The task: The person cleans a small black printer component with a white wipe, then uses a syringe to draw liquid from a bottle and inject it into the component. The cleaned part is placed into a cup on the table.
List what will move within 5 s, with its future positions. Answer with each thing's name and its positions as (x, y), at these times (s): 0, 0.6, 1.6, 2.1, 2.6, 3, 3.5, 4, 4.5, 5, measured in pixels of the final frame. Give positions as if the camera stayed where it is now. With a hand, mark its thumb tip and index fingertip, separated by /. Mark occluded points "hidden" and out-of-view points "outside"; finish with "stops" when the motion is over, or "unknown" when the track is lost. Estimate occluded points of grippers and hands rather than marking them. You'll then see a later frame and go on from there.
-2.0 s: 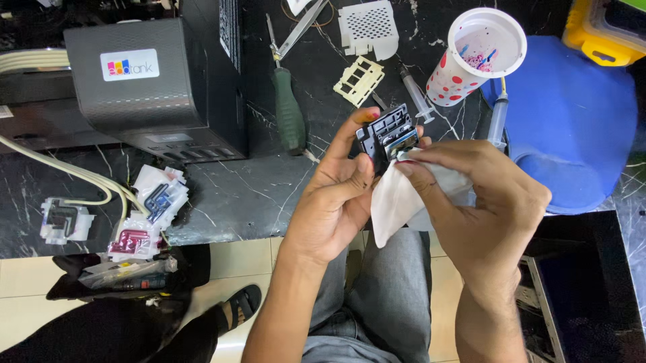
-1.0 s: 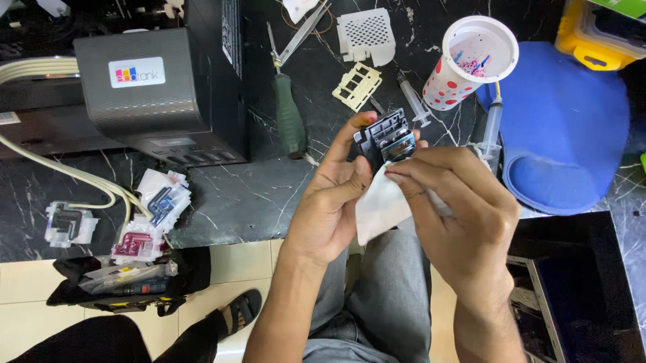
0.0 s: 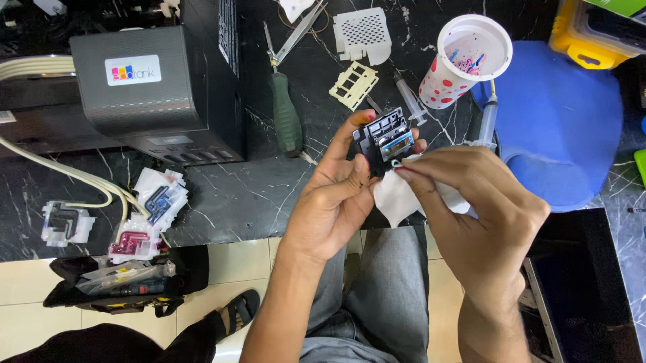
small black printer head: (384, 141) (383, 143) (386, 146) (388, 147) (387, 147) (390, 150) (389, 150) (390, 154) (383, 144) (380, 144)
white wipe: (402, 197) (409, 196) (416, 195) (428, 192) (433, 193) (411, 203) (409, 204) (431, 195) (436, 204) (429, 190)
left hand: (365, 159)/(375, 114) (368, 164)/(376, 119) (370, 169)/(378, 122) (370, 171)/(378, 123) (370, 169)/(379, 126) (369, 173)/(380, 127) (372, 172)/(380, 126) (369, 174)/(381, 129) (359, 164)/(374, 106) (383, 179)/(372, 108)
right hand: (402, 163)/(407, 169) (400, 156)/(415, 154) (410, 154)/(424, 151) (426, 147)/(437, 144) (434, 161)/(452, 160) (402, 178)/(452, 177) (406, 171)/(461, 178) (434, 157)/(494, 168) (447, 159)/(486, 159) (430, 174)/(457, 151)

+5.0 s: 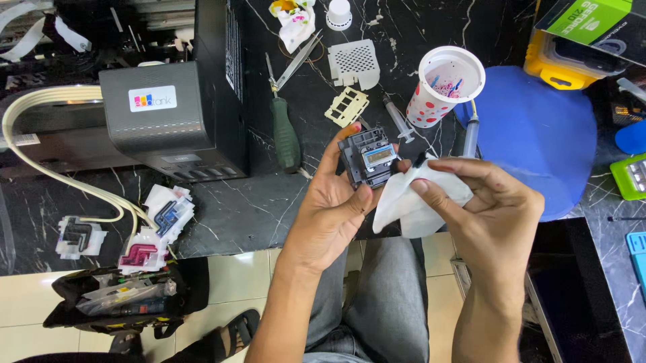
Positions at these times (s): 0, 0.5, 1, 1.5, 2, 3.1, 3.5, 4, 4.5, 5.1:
small black printer head: (368, 158) (368, 158) (368, 163) (366, 175) (364, 178) (366, 182) (366, 181) (367, 182) (362, 188) (362, 182)
white wipe: (416, 200) (417, 194) (432, 214) (414, 227) (390, 229) (394, 222) (392, 226) (397, 223) (428, 232) (431, 219)
left hand: (371, 189)/(362, 127) (370, 187)/(358, 126) (357, 190)/(365, 125) (332, 172)/(376, 144) (326, 165)/(380, 149) (340, 193)/(384, 148) (344, 194)/(383, 148) (342, 195)/(386, 149) (323, 160)/(393, 160) (334, 147)/(390, 157)
right hand: (416, 185)/(439, 164) (385, 200)/(424, 156) (431, 182)/(437, 173) (403, 205)/(415, 195) (383, 193)/(392, 191) (408, 194)/(399, 202) (409, 202)/(393, 209) (415, 197)/(399, 207) (433, 199)/(434, 206) (418, 192)/(423, 190)

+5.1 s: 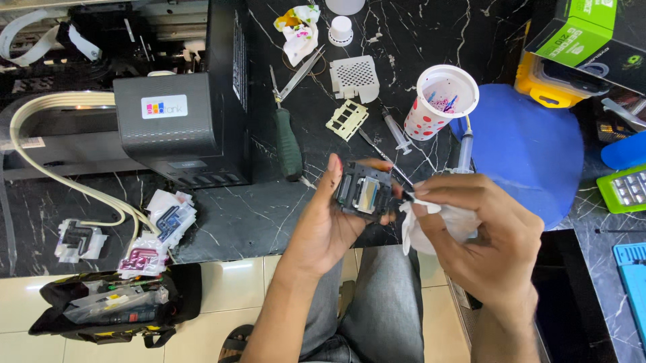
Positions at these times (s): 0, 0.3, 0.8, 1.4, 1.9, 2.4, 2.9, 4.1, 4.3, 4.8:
small black printer head: (363, 192) (372, 179) (382, 176) (387, 189) (392, 188) (391, 190) (389, 187) (391, 186) stops
white wipe: (429, 227) (410, 232) (407, 233) (426, 236) (426, 229) (416, 227) (414, 223) (419, 227) (431, 224) (435, 217)
left hand: (337, 157)/(390, 168) (343, 167)/(371, 155) (399, 209)/(382, 148) (373, 197)/(399, 153) (377, 209)/(407, 160) (373, 212)/(406, 160) (370, 209)/(402, 157) (374, 206)/(402, 155) (373, 201)/(401, 154) (378, 193)/(401, 150)
right hand: (417, 202)/(422, 200) (399, 209)/(406, 203) (408, 201)/(415, 194) (424, 204)/(428, 207) (429, 200)/(427, 198) (431, 196)/(421, 200) (432, 197)/(416, 200) (435, 203)/(425, 204) (432, 205)/(436, 208) (440, 198)/(438, 196)

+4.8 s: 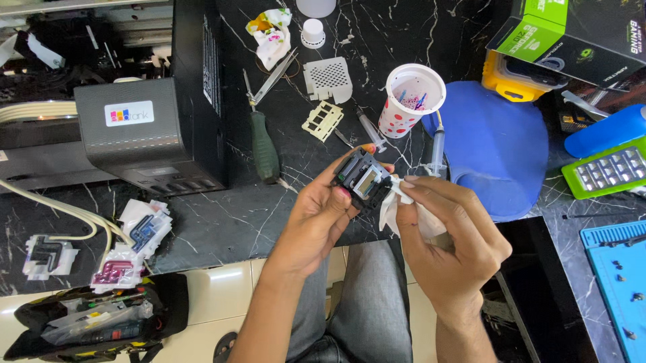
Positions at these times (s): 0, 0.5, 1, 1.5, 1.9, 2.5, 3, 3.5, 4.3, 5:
small black printer head: (363, 179) (360, 176) (360, 174) (373, 156) (370, 162) (374, 163) (374, 162) (373, 162) (343, 156) (346, 160)
white wipe: (406, 212) (407, 207) (412, 204) (438, 194) (448, 196) (434, 198) (431, 192) (422, 193) (403, 185) (401, 185)
left hand: (349, 190)/(372, 148) (344, 184)/(371, 145) (340, 181)/(366, 144) (351, 159)/(383, 128) (347, 164)/(379, 133) (351, 166)/(381, 134) (354, 165)/(378, 134) (354, 164)/(381, 133) (327, 167)/(349, 124) (340, 181)/(348, 127)
right hand: (409, 193)/(407, 191) (408, 191)/(408, 185) (417, 179)/(448, 191) (443, 174)/(453, 178) (433, 173)/(465, 164) (421, 183)/(435, 176) (453, 186)/(423, 165) (407, 176)/(423, 166) (378, 170)/(394, 158) (373, 161)/(380, 158)

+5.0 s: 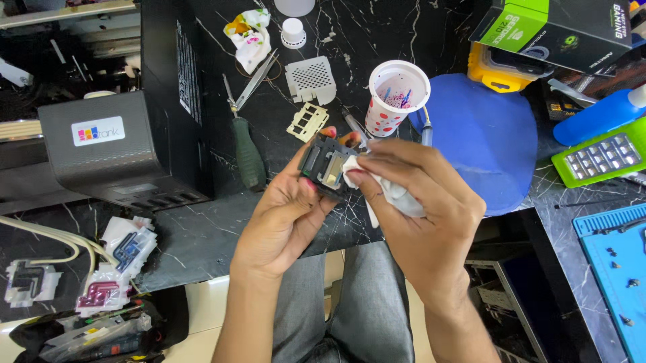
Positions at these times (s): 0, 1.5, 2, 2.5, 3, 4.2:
small black printer head: (329, 164) (328, 166) (329, 166) (331, 172) (334, 176) (327, 185)
white wipe: (386, 190) (371, 183) (362, 182) (375, 192) (380, 195) (392, 182)
left hand: (323, 188)/(330, 130) (326, 187)/(333, 131) (325, 186)/(334, 129) (310, 192)/(341, 137) (317, 203)/(345, 138) (294, 167)/(346, 157)
right hand: (355, 166)/(362, 163) (354, 171)/(348, 167) (359, 177)/(343, 179) (354, 190)/(348, 195) (364, 188)/(351, 190) (386, 170)/(361, 182)

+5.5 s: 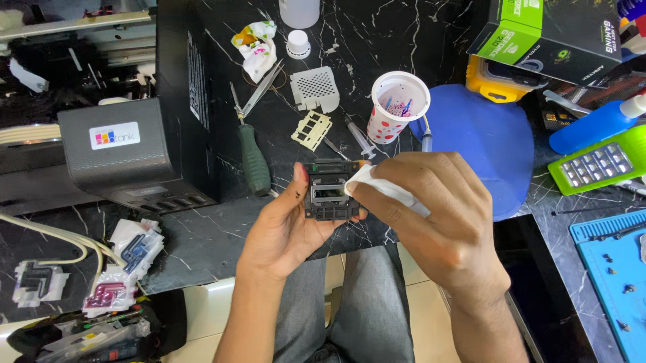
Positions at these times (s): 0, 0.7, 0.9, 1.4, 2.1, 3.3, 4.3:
white wipe: (386, 188) (388, 198) (398, 186) (382, 188) (388, 184) (398, 203) (395, 208)
left hand: (301, 169)/(343, 168) (305, 167)/(358, 171) (306, 170)/(354, 179) (311, 173)/(348, 184) (310, 171)/(350, 181) (326, 201)/(360, 161) (321, 206)/(358, 163)
right hand: (374, 187)/(357, 188) (382, 202)/(363, 203) (391, 182)/(370, 189) (375, 190)/(359, 191) (378, 188)/(366, 190) (393, 192)/(377, 202) (381, 204)/(374, 211)

